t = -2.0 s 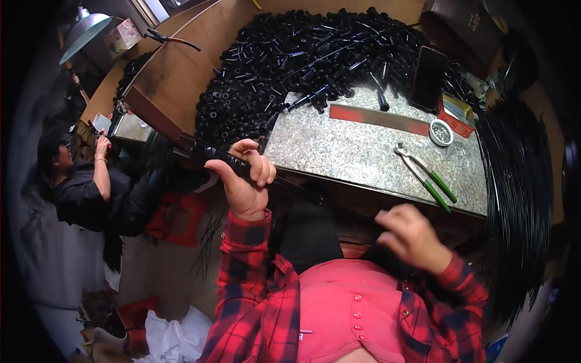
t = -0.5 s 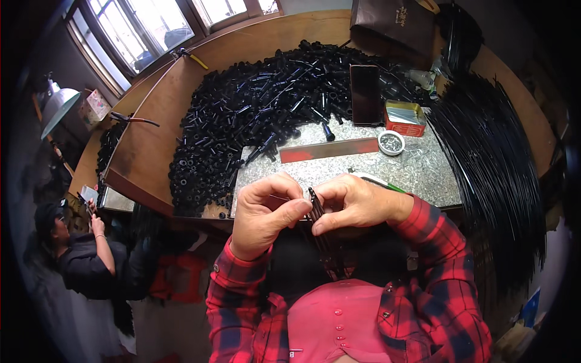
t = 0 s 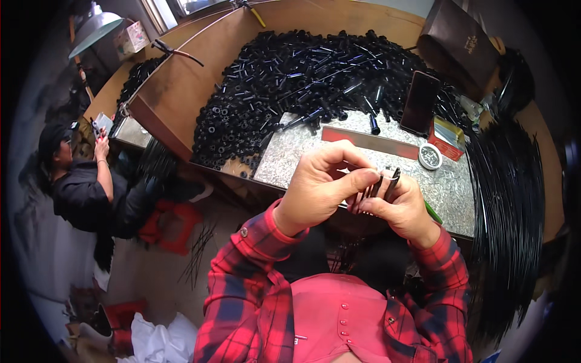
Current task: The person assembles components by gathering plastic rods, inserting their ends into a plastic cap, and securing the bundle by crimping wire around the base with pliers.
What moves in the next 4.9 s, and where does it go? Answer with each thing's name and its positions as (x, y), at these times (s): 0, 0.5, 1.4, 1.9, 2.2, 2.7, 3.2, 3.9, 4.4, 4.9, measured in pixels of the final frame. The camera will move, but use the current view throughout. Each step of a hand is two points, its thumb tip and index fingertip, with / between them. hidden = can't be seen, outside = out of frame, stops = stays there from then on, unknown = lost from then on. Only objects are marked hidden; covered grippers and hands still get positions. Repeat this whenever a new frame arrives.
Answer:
bundle of thin black rods: (370, 195) (374, 191) (352, 206) (351, 206) (355, 202) (352, 195) (353, 246) (348, 179) (321, 179) (314, 188)
round black plastic cap: hidden hidden (332, 149) (340, 153) (343, 159) (342, 166) (344, 225) (339, 147) (307, 163) (302, 173)
left hand: (367, 177)/(369, 170) (234, 152)/(232, 145) (324, 160)/(329, 138) (336, 167)/(341, 141) (333, 169)/(341, 149) (332, 176)/(344, 155) (329, 225)/(354, 216) (332, 147)/(347, 129) (308, 173)/(313, 155) (304, 181)/(304, 164)
right hand: (360, 204)/(375, 208) (369, 193)/(380, 182) (343, 188)/(351, 190) (345, 185)/(344, 192) (347, 186)/(340, 194) (347, 195)/(337, 200) (339, 241)/(336, 238) (338, 190)/(342, 190) (318, 193)/(325, 187) (312, 201)/(318, 199)

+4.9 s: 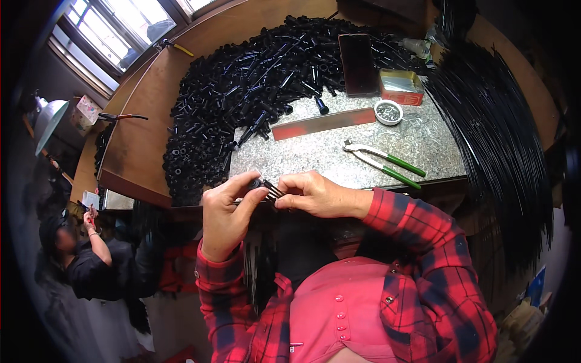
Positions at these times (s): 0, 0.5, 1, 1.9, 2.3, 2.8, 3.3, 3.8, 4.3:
round black plastic cap: (256, 183) (258, 192) (258, 194) (278, 196) (294, 208) (299, 208) (303, 223) (298, 232) (307, 225)
green-handled pliers: (382, 162) (382, 162) (382, 162) (368, 154) (350, 175) (346, 187) (358, 239) (358, 243) (342, 224)
left hand: (260, 191)/(255, 175) (268, 194)/(265, 181) (271, 191)/(252, 163) (293, 194)/(288, 196) (325, 218)/(300, 190) (331, 203)/(313, 192) (327, 247)/(321, 213) (321, 259)/(318, 223) (342, 246)/(323, 214)
right hand: (277, 205)/(284, 201) (276, 212)/(289, 203) (278, 212)/(291, 203) (384, 165)/(391, 160) (375, 169)/(382, 161) (371, 179)/(375, 174) (370, 262)/(369, 252) (372, 259)/(373, 263) (381, 231)/(361, 213)

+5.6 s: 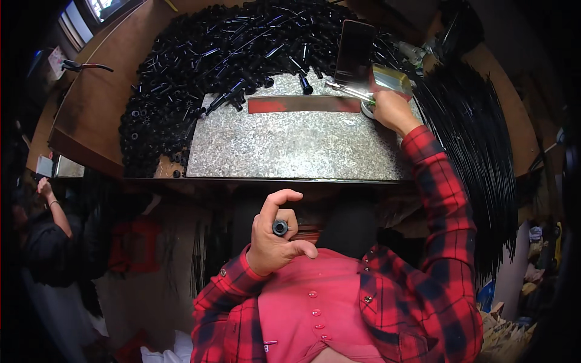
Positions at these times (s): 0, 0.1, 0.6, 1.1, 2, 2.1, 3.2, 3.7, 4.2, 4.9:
round black plastic cap: (281, 227) (281, 227) (286, 227) (283, 225) (299, 222) (298, 222) (283, 219) stops
green-handled pliers: (359, 94) (358, 94) (357, 95) (366, 82) (354, 132) (352, 135) (334, 202) (334, 207) (334, 213) (338, 211)
left hand: (319, 256)/(296, 197) (319, 255)/(295, 195) (322, 254)/(299, 191) (324, 249)/(298, 191) (339, 244)/(306, 171) (339, 244)/(305, 172) (325, 235)/(287, 172) (328, 232)/(289, 174) stops
right hand: (375, 106)/(378, 103) (374, 106)/(377, 102) (370, 106)/(371, 101) (376, 98)/(379, 97) (322, 164)/(320, 170) (320, 167)/(318, 172) (300, 225)/(298, 212) (298, 236)/(298, 214) (296, 224)/(296, 209) (298, 227)/(299, 214)

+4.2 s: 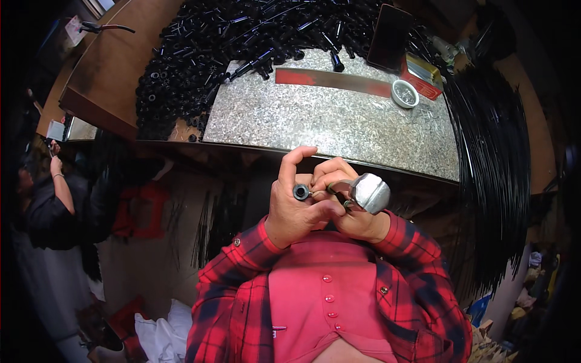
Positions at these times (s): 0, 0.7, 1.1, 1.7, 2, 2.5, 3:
round black plastic cap: (300, 191) (304, 193) (305, 196) (269, 182) (282, 186) (287, 189) (292, 187)
green-handled pliers: (356, 195) (361, 193) (358, 203) (331, 182) (335, 198) (339, 194) (342, 201)
left hand: (347, 207)/(311, 149) (348, 210)/(313, 150) (350, 212)/(314, 151) (313, 205)/(282, 143) (331, 208)/(297, 153) (333, 201)/(303, 158) (338, 209)/(307, 158)
right hand: (315, 201)/(318, 185) (316, 205)/(319, 191) (314, 205)/(320, 191) (352, 206)/(343, 165) (369, 207)/(347, 175) (373, 196)/(349, 170) (375, 213)/(349, 177)

